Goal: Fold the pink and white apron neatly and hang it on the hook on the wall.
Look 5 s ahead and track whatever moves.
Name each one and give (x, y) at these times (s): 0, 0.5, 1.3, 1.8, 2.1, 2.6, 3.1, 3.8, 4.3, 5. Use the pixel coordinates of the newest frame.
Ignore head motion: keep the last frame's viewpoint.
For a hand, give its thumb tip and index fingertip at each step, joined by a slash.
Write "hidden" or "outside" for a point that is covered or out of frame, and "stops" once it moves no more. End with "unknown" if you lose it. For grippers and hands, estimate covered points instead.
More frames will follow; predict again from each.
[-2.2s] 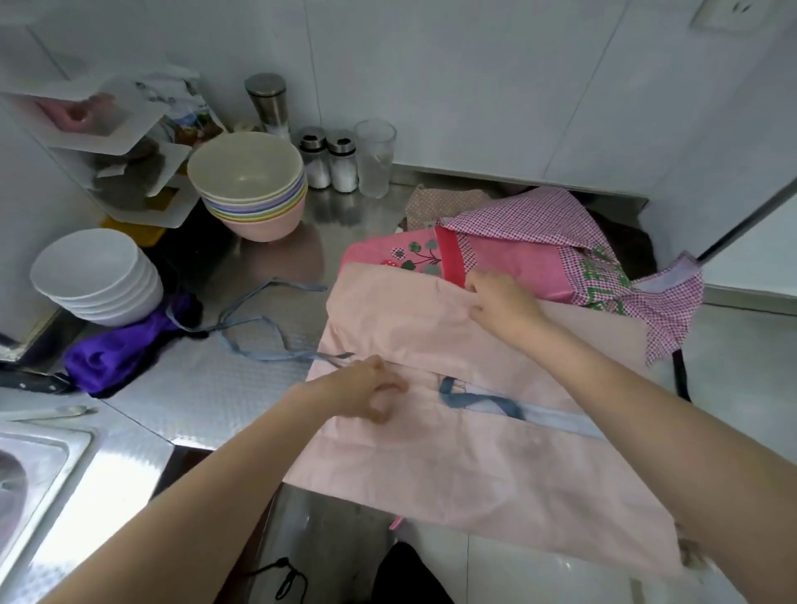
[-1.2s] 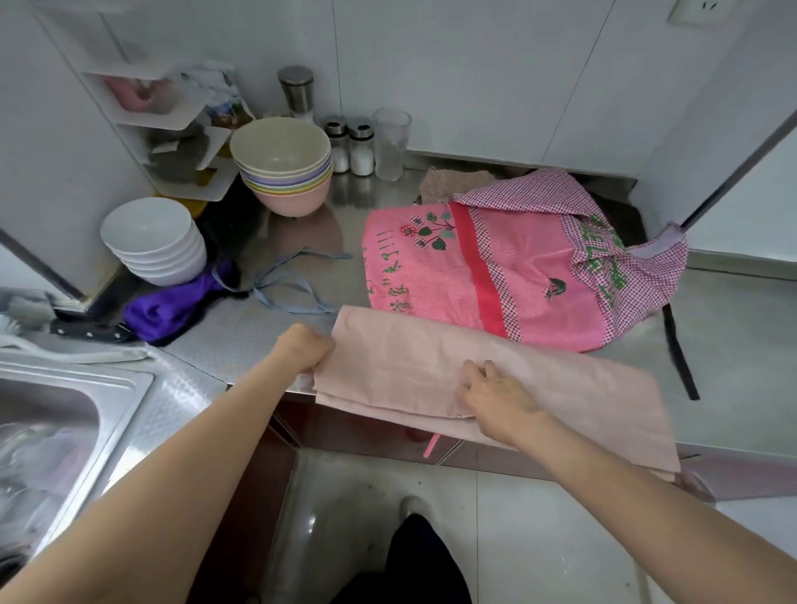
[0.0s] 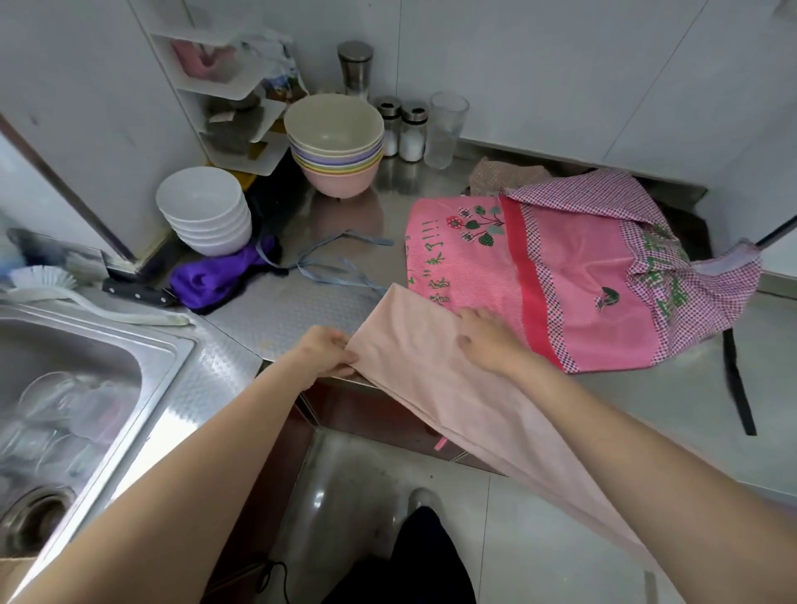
pale pink apron with blue straps: (498, 408) (456, 298) (492, 276) (495, 277) (494, 280) (493, 283) (500, 262) (493, 273) (495, 271) (495, 256)
left hand: (356, 359)/(359, 353) (402, 248)/(405, 244) (436, 287)/(442, 288) (427, 312)/(440, 307) (429, 339)/(428, 323) (421, 341)/(446, 344) (438, 335)/(445, 343) (434, 357)/(432, 360) (420, 340)/(412, 355) (439, 332)/(448, 308)
right hand: (459, 336)/(456, 317) (489, 253)/(479, 244) (527, 234)/(531, 209) (538, 339)/(532, 317) (529, 361)/(519, 339) (537, 400)/(508, 352) (518, 362)/(521, 367) (531, 344)/(530, 366) (464, 371)/(457, 336) (505, 346)/(495, 318)

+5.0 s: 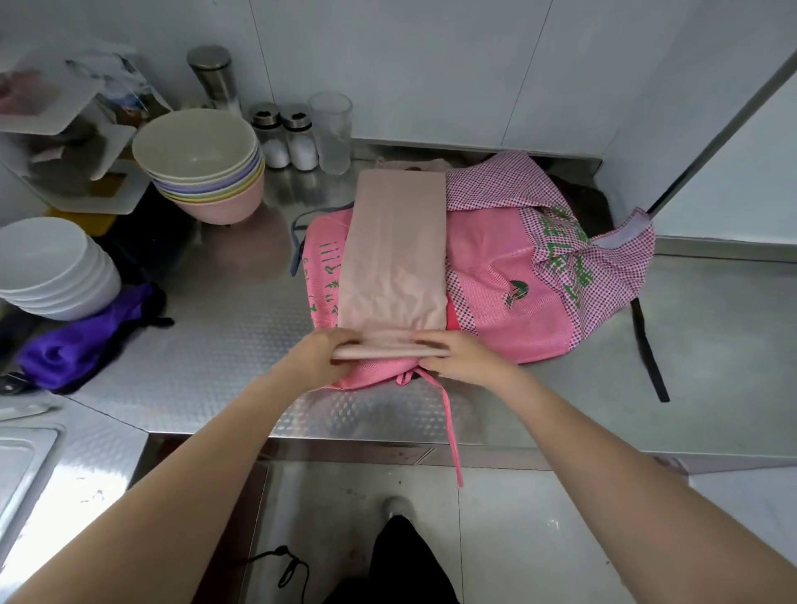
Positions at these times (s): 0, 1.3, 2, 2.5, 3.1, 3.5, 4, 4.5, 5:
pale pink apron with blue straps: (395, 268) (371, 330) (371, 329) (370, 313) (371, 319) (367, 315) (364, 363) (362, 369) (357, 356)
left hand: (350, 359)/(358, 329) (327, 388)/(309, 367) (350, 438)/(355, 371) (319, 377)/(317, 375) (343, 365)/(335, 341) (368, 395)/(360, 341) (313, 388)/(303, 395) (337, 423)/(352, 359) (332, 383)/(323, 379)
right hand: (419, 362)/(407, 332) (448, 381)/(441, 376) (401, 438)/(401, 371) (426, 347)/(427, 372) (435, 346)/(432, 349) (383, 402)/(393, 340) (414, 371)/(408, 378) (413, 374)/(427, 356) (392, 378)/(385, 376)

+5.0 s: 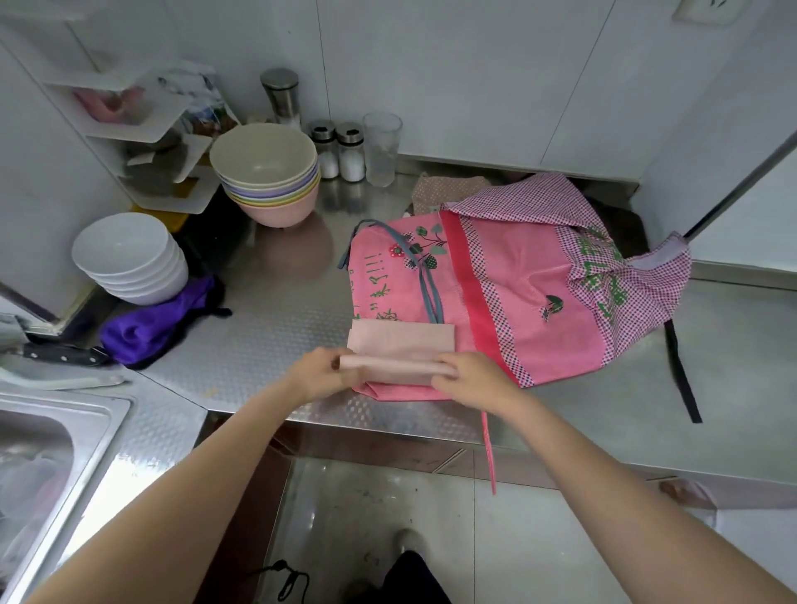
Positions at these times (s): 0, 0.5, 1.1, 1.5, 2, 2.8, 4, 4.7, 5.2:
pale pink apron with blue straps: (400, 354) (404, 346) (416, 372) (413, 377) (432, 369) (445, 228) (474, 292) (421, 333) (422, 379)
left hand: (378, 377)/(366, 374) (368, 335)/(363, 301) (405, 361)/(396, 343) (404, 356)/(409, 341) (432, 340)/(431, 319) (445, 224)/(444, 221) (458, 288)/(457, 294) (407, 309)/(392, 326) (409, 361)/(406, 369)
right hand: (431, 377)/(424, 375) (434, 328)/(448, 342) (433, 319)/(440, 313) (416, 322)/(422, 326) (377, 267)/(379, 290) (480, 288)/(477, 301) (494, 185)/(498, 189) (461, 240)/(457, 268) (420, 280)/(407, 280)

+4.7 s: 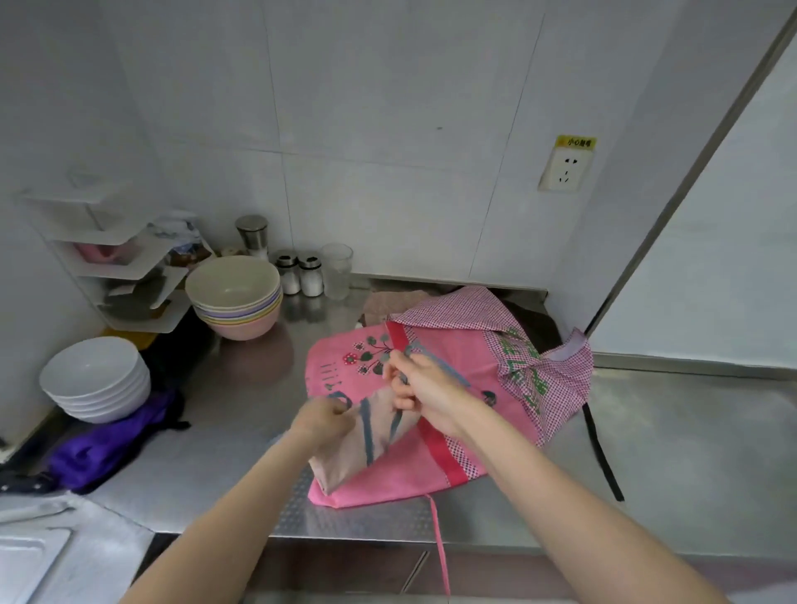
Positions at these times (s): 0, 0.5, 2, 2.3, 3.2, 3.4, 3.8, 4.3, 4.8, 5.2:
pale pink apron with blue straps: (365, 433) (372, 477) stops
left hand: (355, 411)/(341, 428) (360, 461)/(358, 469) (363, 412)/(362, 408) (342, 417)/(353, 410) (364, 409)/(385, 382) (368, 416)/(377, 376) (361, 397)/(362, 411) (340, 387)/(345, 405) (369, 378)/(366, 395) (375, 413)/(374, 411)
right hand: (393, 353)/(389, 376) (369, 382)/(356, 383) (358, 403)/(359, 415) (360, 413)/(375, 438) (358, 414)/(357, 419) (375, 412)/(372, 414) (377, 407)/(380, 409) (360, 384)/(353, 409) (366, 405)/(373, 418) (387, 389)/(383, 393)

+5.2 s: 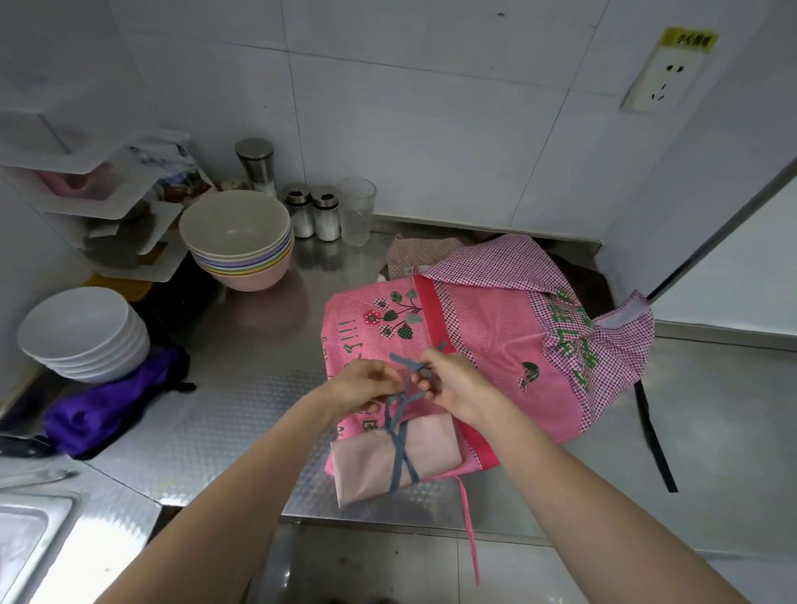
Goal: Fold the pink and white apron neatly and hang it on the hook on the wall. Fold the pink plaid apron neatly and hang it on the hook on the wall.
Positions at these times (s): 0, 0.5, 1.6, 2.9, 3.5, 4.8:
pale pink apron with blue straps: (396, 457) (398, 454) (401, 449) outside outside outside
left hand: (401, 389)/(401, 388) (405, 364)/(407, 384) (372, 445)/(376, 408) outside outside outside
right hand: (416, 363)/(413, 369) (408, 363)/(411, 357) (406, 389)/(407, 395) unknown

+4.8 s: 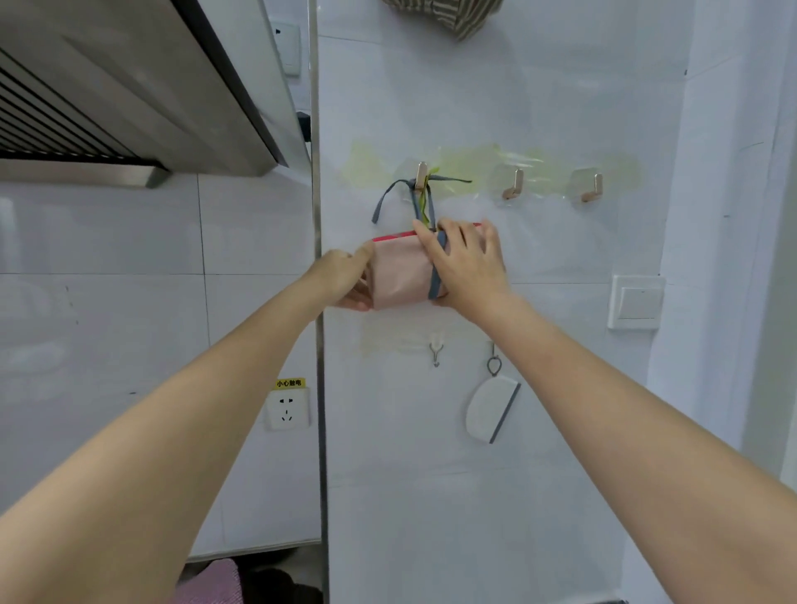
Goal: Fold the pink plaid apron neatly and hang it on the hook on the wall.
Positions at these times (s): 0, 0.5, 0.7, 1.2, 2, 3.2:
left hand: (372, 240)/(372, 283) (226, 389)/(242, 394) (59, 576)/(81, 571) outside outside outside
right hand: (449, 317)/(435, 232) (232, 375)/(233, 341) (110, 581)/(126, 540) outside (6, 481)/(12, 478) outside

